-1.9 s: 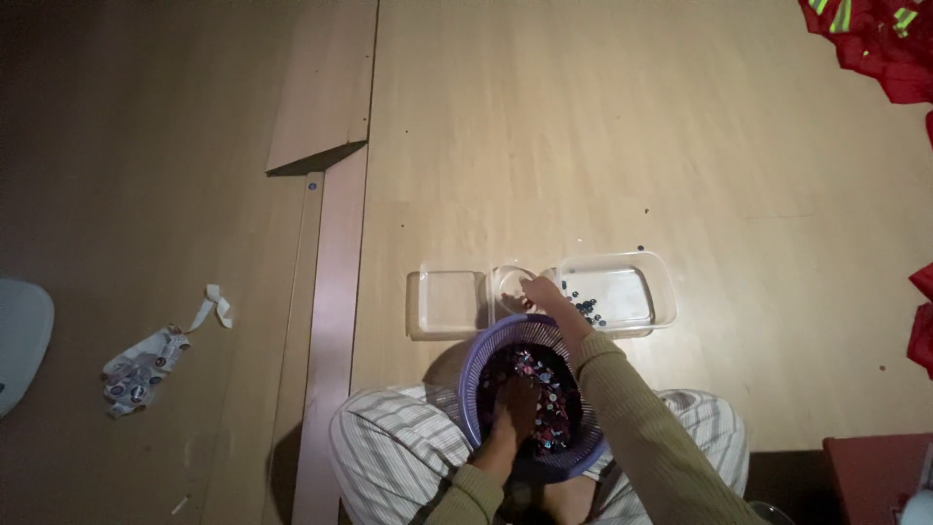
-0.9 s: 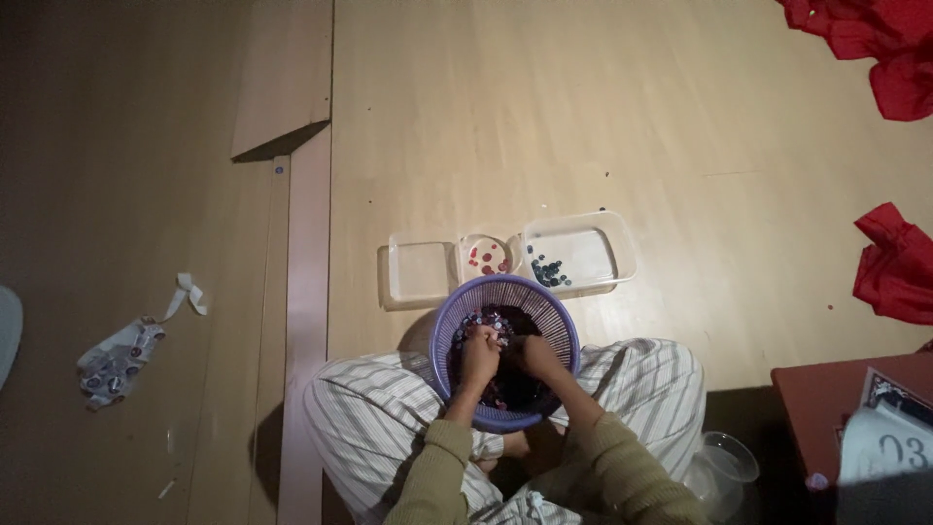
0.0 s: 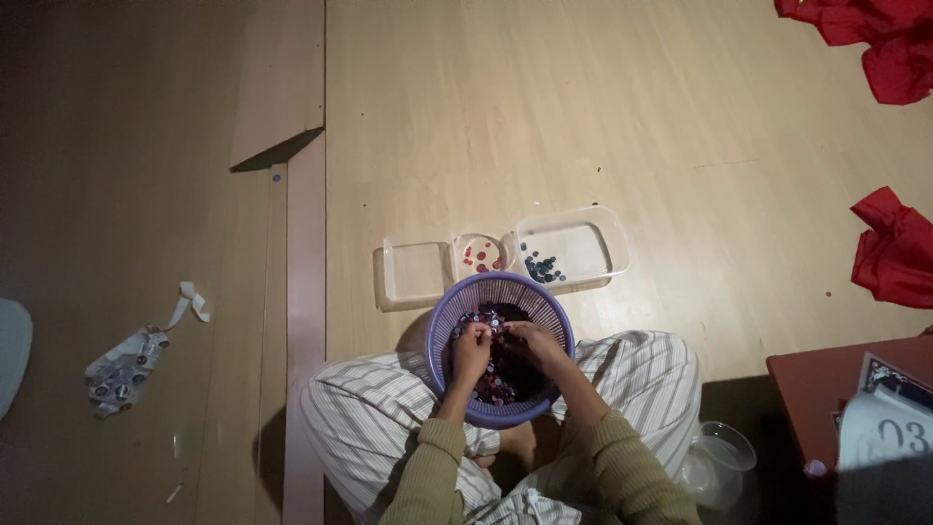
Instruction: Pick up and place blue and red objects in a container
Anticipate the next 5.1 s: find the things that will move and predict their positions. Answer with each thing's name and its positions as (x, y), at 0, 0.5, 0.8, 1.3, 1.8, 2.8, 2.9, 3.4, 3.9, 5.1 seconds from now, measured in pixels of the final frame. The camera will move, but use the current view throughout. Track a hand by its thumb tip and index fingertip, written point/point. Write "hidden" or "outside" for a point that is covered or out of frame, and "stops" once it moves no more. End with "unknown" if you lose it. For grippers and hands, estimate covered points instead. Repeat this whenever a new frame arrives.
small bunch of red buttons: (504, 330) (509, 333) (506, 334) (505, 332) (502, 329) (508, 337) (508, 336) (502, 338) (504, 333) (496, 257)
left hand: (487, 330)/(487, 329) (491, 336)/(489, 337) (490, 337)/(488, 337) (492, 337)/(497, 332) (496, 337)/(498, 332) (491, 330)/(488, 336) (491, 330)/(488, 337) (499, 331)/(498, 334) (492, 335)/(492, 325) (500, 365)/(499, 359)
right hand: (510, 328)/(504, 323) (508, 336)/(506, 329) (508, 331)/(505, 327) (507, 332)/(502, 325) (505, 335)/(502, 326) (509, 339)/(508, 332) (511, 338)/(507, 331) (503, 339)/(503, 334) (505, 334)/(505, 328) (496, 261)/(489, 257)

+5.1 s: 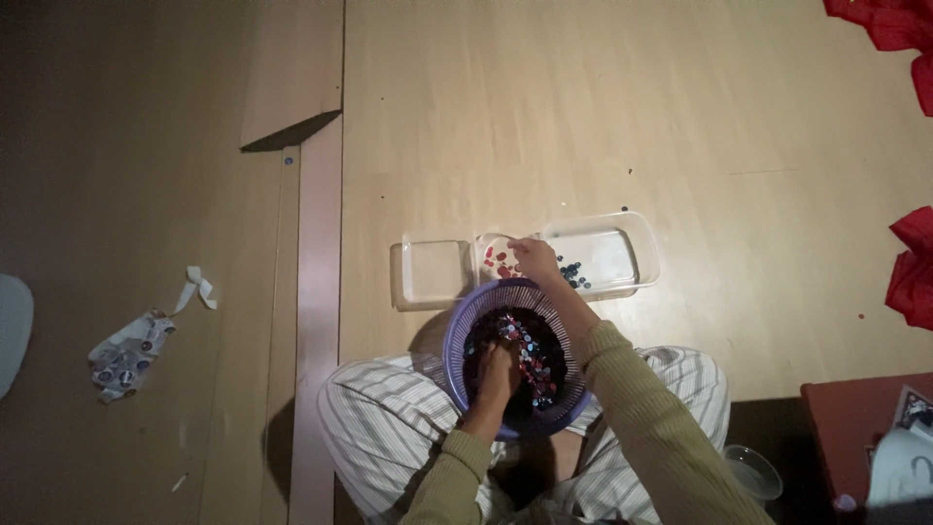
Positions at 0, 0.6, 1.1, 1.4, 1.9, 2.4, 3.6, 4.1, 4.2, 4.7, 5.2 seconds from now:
left hand: (511, 358)/(510, 351) (507, 350)/(504, 342) (498, 346)/(505, 341) (510, 342)/(512, 337) (495, 341)/(495, 336) (496, 339)/(490, 340) (505, 328)/(492, 323) (498, 329)/(495, 330) (496, 327)/(496, 328) (500, 325)/(499, 324) (491, 319)/(497, 320)
right hand: (513, 252)/(506, 247) (515, 341)/(515, 325) (525, 362)/(516, 353) (525, 332)/(517, 337) (530, 325)/(525, 328) (523, 341)/(521, 335) (530, 342)/(526, 337) (510, 340)/(509, 333) (509, 340)/(509, 334) (520, 323)/(523, 327) (523, 323)/(517, 324)

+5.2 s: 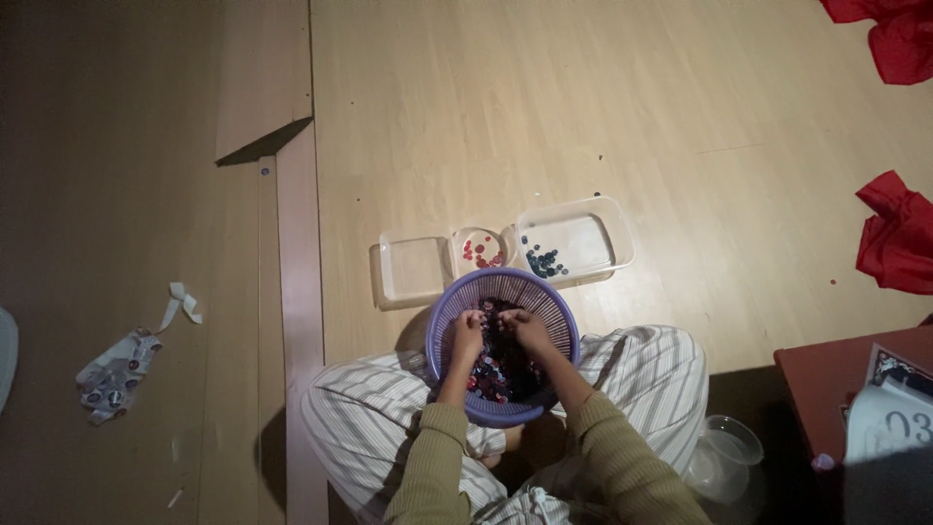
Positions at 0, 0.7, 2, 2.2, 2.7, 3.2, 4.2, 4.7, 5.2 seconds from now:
left hand: (474, 312)/(480, 313) (480, 323)/(474, 323) (480, 328)/(480, 327) (475, 326)/(476, 327) (489, 362)/(484, 359) (489, 331)/(487, 335) (488, 354)/(487, 357) (476, 322)/(482, 333) (484, 333)/(482, 337)
right hand: (503, 313)/(499, 314) (496, 327)/(498, 322) (510, 308)/(507, 315) (509, 311)/(506, 321) (508, 339)/(514, 340) (508, 324)/(508, 326) (515, 347)/(518, 345) (509, 319)/(513, 329) (502, 344)/(506, 339)

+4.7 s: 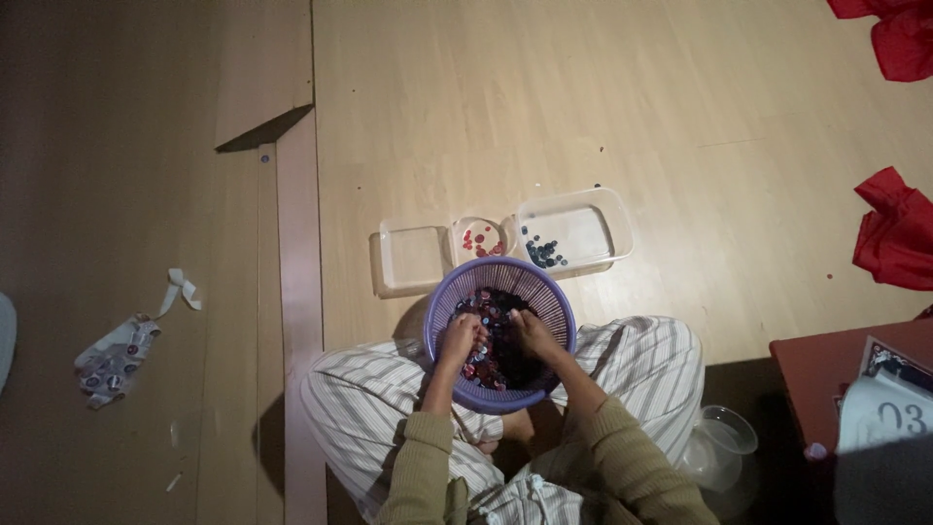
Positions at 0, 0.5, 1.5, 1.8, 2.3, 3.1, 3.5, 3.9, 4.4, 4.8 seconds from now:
handful of red buttons: (513, 315) (509, 317) (500, 323) (506, 322) (510, 313) (513, 309) (517, 314) (509, 322) (501, 331) (507, 325)
left hand: (478, 315)/(484, 326) (486, 325)/(484, 330) (489, 323)/(486, 327) (481, 320)/(480, 322) (482, 325)/(489, 338) (489, 336)/(484, 327) (490, 346)/(485, 339) (491, 335)/(484, 332) (481, 317)/(477, 323) (480, 316)/(485, 320)
right hand: (511, 313)/(515, 323) (503, 337)/(508, 332) (502, 316)/(500, 323) (504, 321)/(505, 328) (512, 314)/(510, 318) (514, 305)/(508, 306) (518, 309)/(521, 317) (508, 346)/(515, 347) (498, 329)/(502, 332) (507, 324)/(512, 326)

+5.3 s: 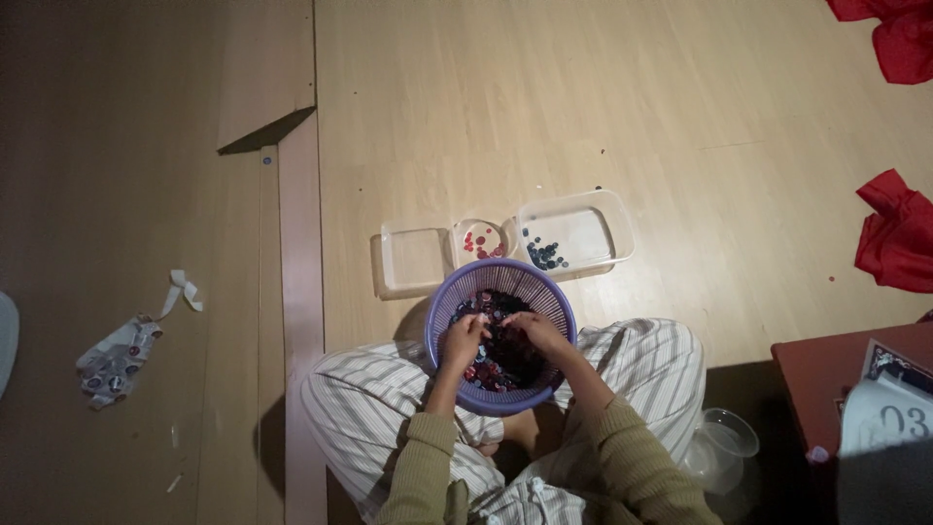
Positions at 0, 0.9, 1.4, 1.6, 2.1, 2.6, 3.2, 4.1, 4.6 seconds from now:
left hand: (481, 315)/(487, 321) (485, 313)/(489, 336) (492, 351)/(486, 351) (495, 340)/(486, 342) (483, 320)/(487, 326) (502, 330)/(491, 347) (493, 368)/(491, 366) (486, 334)/(492, 340) (486, 326)/(491, 338)
right hand: (509, 318)/(502, 320) (499, 346)/(506, 340) (509, 316)/(508, 317) (509, 311)/(508, 313) (505, 318)/(508, 318) (513, 306)/(503, 313) (513, 319)/(517, 324) (521, 353)/(526, 353) (507, 339)/(515, 344)

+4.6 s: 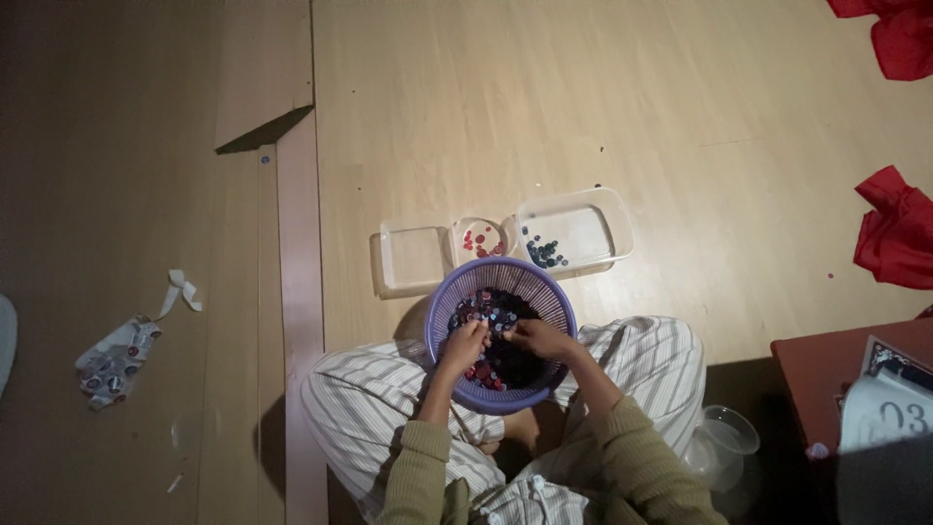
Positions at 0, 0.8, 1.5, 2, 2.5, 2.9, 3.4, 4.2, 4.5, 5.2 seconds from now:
handful of red buttons: (507, 335) hidden hidden (506, 336) (504, 332) (503, 329) (501, 327) (513, 290) (504, 238) (484, 247)
left hand: (485, 322)/(490, 334) (495, 335)/(494, 337) (491, 372)/(487, 364) (489, 333)/(487, 333) (490, 327)/(486, 327) (491, 323)/(487, 325) (496, 331)/(493, 332) (490, 314)/(494, 334) stops
right hand: (506, 335)/(514, 340) (523, 340)/(521, 342) (508, 339)/(521, 338) (503, 340)/(506, 334) (501, 353)/(501, 356) (501, 329)/(501, 326) (503, 326)/(501, 323) (515, 272)/(511, 292) (501, 223)/(497, 233) (501, 215)/(485, 212)

